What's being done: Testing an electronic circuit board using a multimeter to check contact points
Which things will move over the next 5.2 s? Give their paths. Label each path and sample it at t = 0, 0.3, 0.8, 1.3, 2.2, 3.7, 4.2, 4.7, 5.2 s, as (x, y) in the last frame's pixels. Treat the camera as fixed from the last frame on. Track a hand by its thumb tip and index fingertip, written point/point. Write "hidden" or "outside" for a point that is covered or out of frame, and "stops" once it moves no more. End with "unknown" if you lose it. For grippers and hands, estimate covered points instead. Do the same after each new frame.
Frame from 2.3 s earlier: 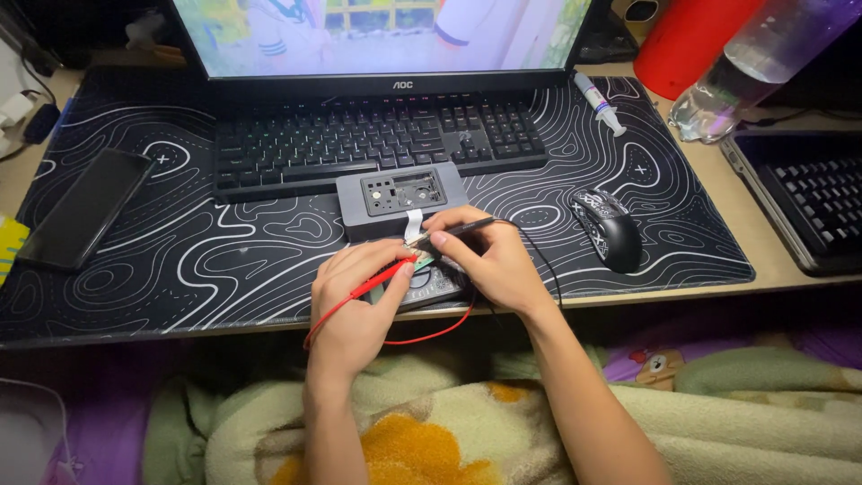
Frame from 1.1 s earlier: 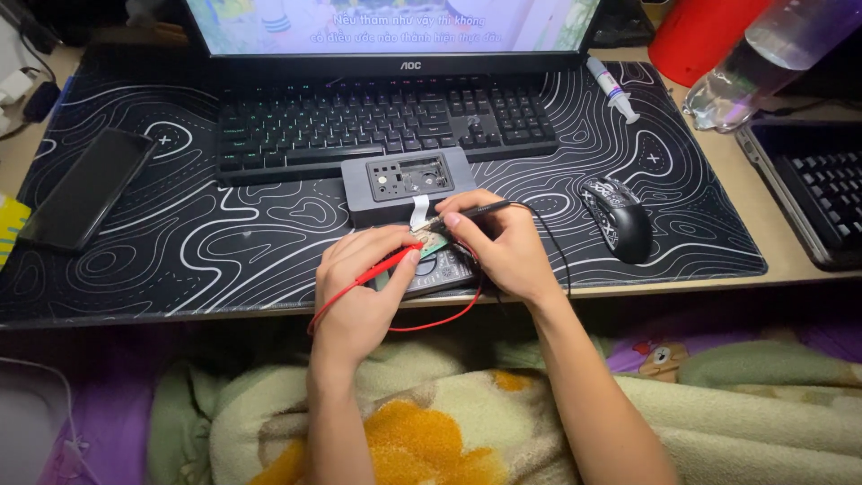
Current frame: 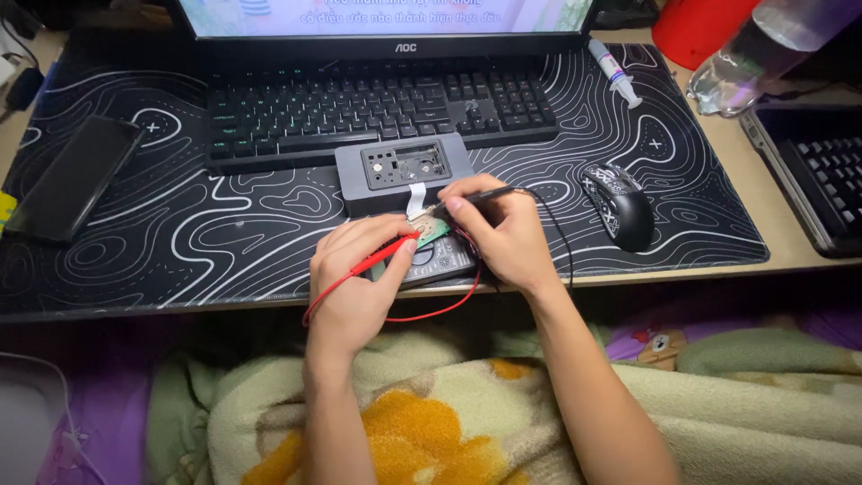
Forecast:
black multimeter probe: (475, 198) (469, 200) (468, 201) (463, 206) (465, 233) (478, 205) stops
right hand: (449, 200)/(445, 201) (441, 205)/(437, 205) (440, 208)/(433, 206) (433, 211)/(428, 209) (435, 225)/(438, 215) (450, 208)/(442, 203) (451, 208)/(444, 202) (455, 206)/(451, 203) (452, 207)/(451, 201)

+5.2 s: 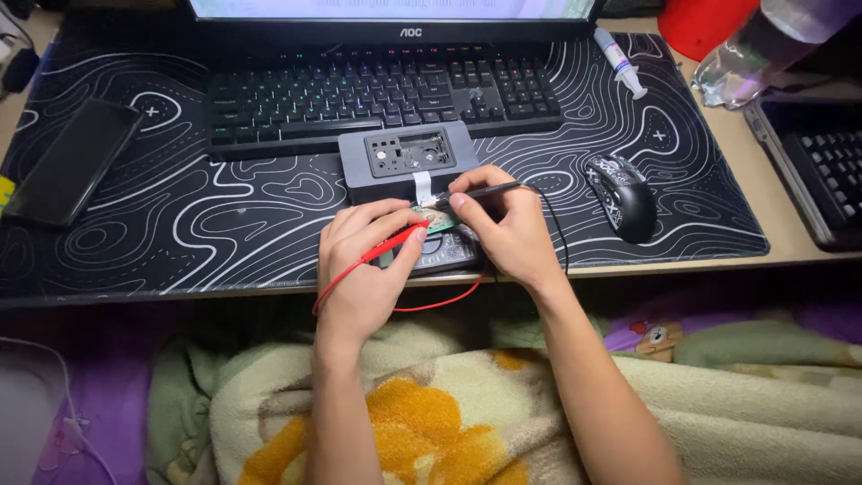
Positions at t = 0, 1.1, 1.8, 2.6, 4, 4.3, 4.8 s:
red multimeter probe: (393, 241) (405, 227) (404, 228) (403, 232) (381, 213) stops
black multimeter probe: (481, 193) (492, 172) (491, 171) (487, 176) (485, 183) stops
left hand: (421, 230)/(424, 222) (428, 226)/(433, 218) (427, 227)/(432, 220) (424, 227)/(430, 222) (415, 219)/(419, 204) stops
right hand: (454, 196)/(453, 190) (460, 179)/(461, 179) (467, 173)/(465, 177) (461, 178)/(463, 189) (454, 188)/(452, 186) stops

